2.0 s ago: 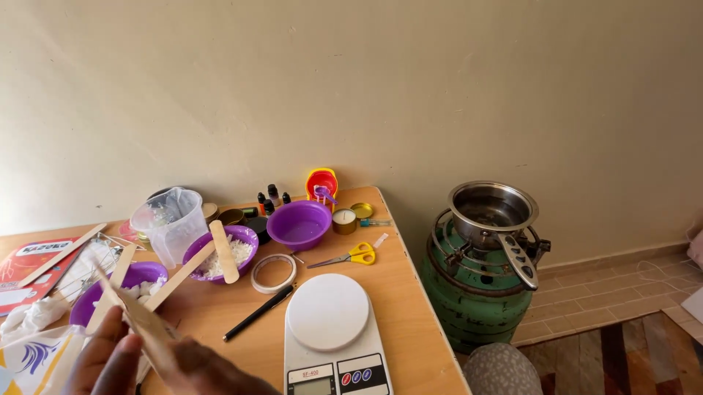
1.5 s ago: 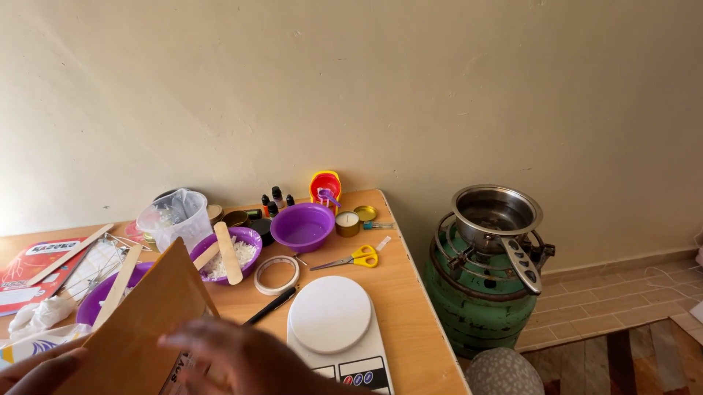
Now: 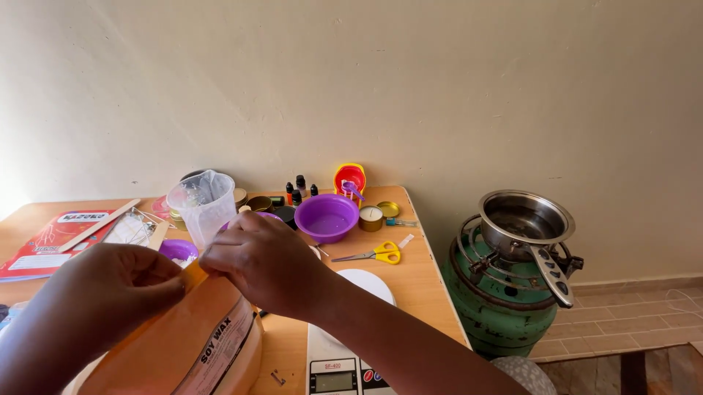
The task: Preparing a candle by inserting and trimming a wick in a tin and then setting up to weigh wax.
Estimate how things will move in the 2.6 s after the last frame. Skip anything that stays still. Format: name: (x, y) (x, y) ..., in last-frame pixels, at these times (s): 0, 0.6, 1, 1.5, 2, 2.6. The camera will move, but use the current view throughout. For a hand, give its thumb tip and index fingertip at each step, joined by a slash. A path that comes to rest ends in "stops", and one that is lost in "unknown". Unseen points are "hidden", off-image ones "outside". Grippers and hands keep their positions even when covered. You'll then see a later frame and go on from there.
left hand: (186, 288)/(167, 303) (177, 280)/(140, 294) (178, 285)/(152, 309) (141, 264)/(146, 273) (126, 264)/(145, 266) (161, 331)/(20, 324)
right hand: (211, 262)/(214, 273) (239, 258)/(226, 272) (209, 270)/(213, 283) (196, 298)/(197, 315) (198, 303)/(196, 312) (195, 274)/(196, 286)

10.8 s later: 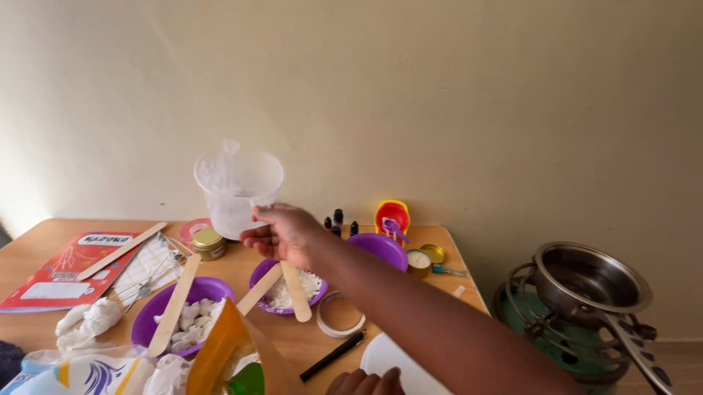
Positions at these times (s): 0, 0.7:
clear plastic measuring jug: (238, 194) (447, 339)
left hand: (386, 375)/(395, 368) (397, 382)/(357, 320)
right hand: (253, 208)/(256, 219) (502, 343)/(499, 351)

